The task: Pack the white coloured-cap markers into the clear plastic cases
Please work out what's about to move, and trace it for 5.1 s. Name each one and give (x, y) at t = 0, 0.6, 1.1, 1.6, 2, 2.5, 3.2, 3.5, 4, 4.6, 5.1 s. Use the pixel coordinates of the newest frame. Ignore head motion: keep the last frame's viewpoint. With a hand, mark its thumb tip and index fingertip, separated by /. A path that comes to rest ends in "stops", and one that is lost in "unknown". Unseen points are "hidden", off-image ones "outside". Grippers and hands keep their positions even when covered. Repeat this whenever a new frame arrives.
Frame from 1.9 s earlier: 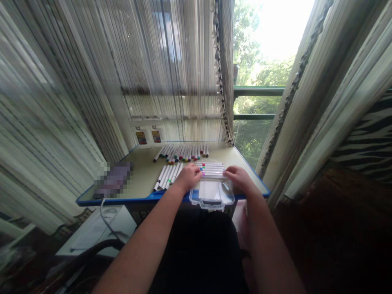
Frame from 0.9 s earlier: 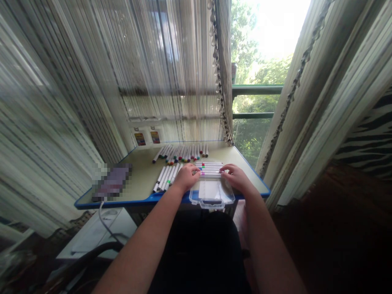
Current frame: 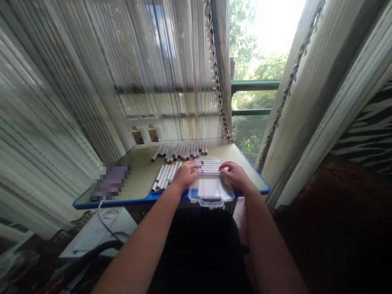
left hand: (198, 169)/(200, 169) (196, 167)/(199, 167) (172, 160)/(177, 160) (152, 175)/(158, 169) (154, 175)/(161, 169) (156, 177)/(164, 171) (156, 178)/(158, 173) (154, 174)/(157, 175) (155, 179)/(158, 188) (154, 175)/(159, 175) (153, 180)/(157, 175)
right hand: (223, 171)/(219, 171) (222, 170)/(219, 166) (225, 166)/(224, 164) (156, 182)/(155, 176) (153, 195)/(155, 190) (154, 194)/(154, 190) (154, 195)/(156, 190) (156, 193)/(159, 186) (163, 182)/(169, 171) (171, 180)/(172, 174) (161, 184)/(159, 180)

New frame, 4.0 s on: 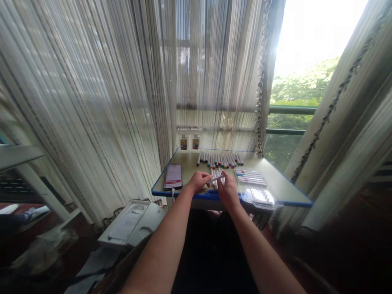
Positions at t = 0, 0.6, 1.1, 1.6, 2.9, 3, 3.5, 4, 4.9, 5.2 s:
white marker with dark cap: (216, 179) (216, 177) (217, 177) (245, 166) (255, 177) stops
left hand: (214, 176)/(212, 184) (209, 173)/(210, 174) (207, 177)/(210, 174) (234, 170)/(235, 167) (241, 176)/(242, 176) (241, 177)/(241, 177) (241, 177)/(242, 178) (245, 177)/(243, 178) (244, 177)/(243, 180) (246, 176)/(244, 175)
right hand: (219, 180)/(221, 171) (226, 179)/(224, 174) (226, 179)/(221, 176) (256, 167)/(253, 167) (267, 181)/(264, 181) stops

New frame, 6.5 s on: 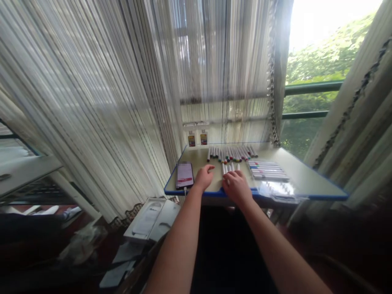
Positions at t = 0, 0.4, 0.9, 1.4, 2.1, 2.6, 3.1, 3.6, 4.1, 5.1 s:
white marker with whitish cap: (224, 171) (215, 174) (215, 174) (216, 171) (224, 167) (208, 164) (211, 166) (218, 166) (237, 174) (275, 171)
left hand: (211, 172)/(215, 166) (207, 171)/(212, 165) (207, 172)/(211, 167) (206, 171)/(209, 163) (215, 170)/(215, 168) (221, 170)/(219, 167) (224, 175)/(224, 171) (208, 160)/(209, 161) (227, 168)/(227, 175) (263, 171)/(258, 170)
right hand: (224, 179)/(223, 178) (223, 181)/(220, 180) (224, 178)/(222, 178) (229, 174)/(225, 176) (235, 171)/(235, 162) (226, 175)/(224, 171) (225, 176)/(223, 174) (233, 171)/(229, 168) (254, 178)/(249, 174) (293, 174)/(286, 173)

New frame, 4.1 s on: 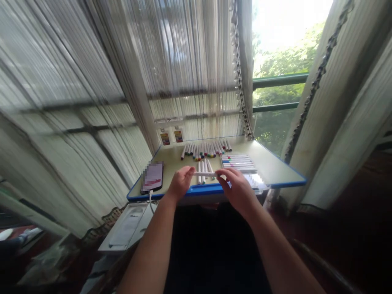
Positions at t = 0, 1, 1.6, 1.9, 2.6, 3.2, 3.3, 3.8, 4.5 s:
white marker with whitish cap: (205, 174) (248, 165) (247, 167) (247, 167) (247, 167) (246, 167) (246, 168) (238, 175) (238, 175)
left hand: (194, 168)/(197, 175) (234, 167)/(230, 167) (232, 168)/(231, 168) (232, 168)/(231, 169) (230, 166)/(229, 166) (229, 168)/(229, 167) (229, 168)/(229, 168) (192, 169)/(191, 162) (183, 170)/(185, 170)
right hand: (220, 177)/(215, 173) (261, 168)/(256, 167) (260, 168)/(254, 168) (260, 168)/(254, 168) (261, 167)/(258, 162) (262, 168)/(259, 164) (263, 170)/(258, 165) (248, 162)/(243, 159) (197, 182)/(194, 170)

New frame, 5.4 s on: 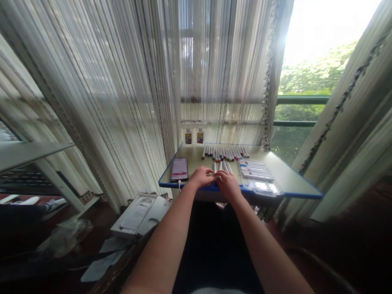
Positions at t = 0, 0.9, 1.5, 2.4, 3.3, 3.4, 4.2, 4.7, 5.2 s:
white marker with pale grey cap: (214, 170) (211, 167) (213, 164) (212, 165) (243, 162) (250, 162) (259, 172) (260, 173) (259, 175)
left hand: (214, 179)/(214, 174) (198, 168)/(201, 166) (200, 167)/(203, 165) (202, 168)/(202, 163) (232, 163)/(231, 158) (239, 166)/(238, 161) (248, 172)/(247, 168) (249, 173)/(249, 172) (250, 173)/(249, 174)
right hand: (218, 178)/(213, 176) (221, 178)/(217, 169) (222, 178)/(224, 163) (220, 178)/(226, 161) (258, 168)/(257, 158) (268, 167)/(264, 161) (280, 177)/(275, 176) stops

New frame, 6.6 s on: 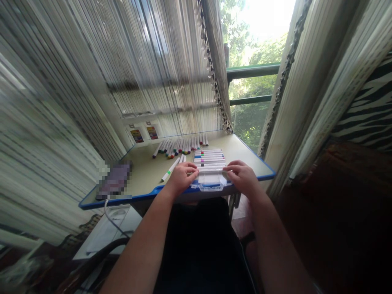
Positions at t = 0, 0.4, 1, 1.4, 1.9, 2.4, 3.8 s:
white marker with green cap: (170, 171) (170, 171) (170, 171) (170, 173) (169, 173) (163, 176) (163, 176)
left hand: (198, 172)/(200, 174) (196, 172)/(199, 171) (154, 172)/(159, 171) (153, 175)/(159, 174) (150, 175)/(154, 171) (150, 180)/(156, 170) (162, 174)/(159, 176)
right hand: (228, 170)/(222, 170) (229, 170)/(223, 170) (169, 193)/(165, 191) (161, 185)/(161, 183) (161, 183)/(163, 184) (165, 180)/(166, 178) (163, 185)/(163, 182)

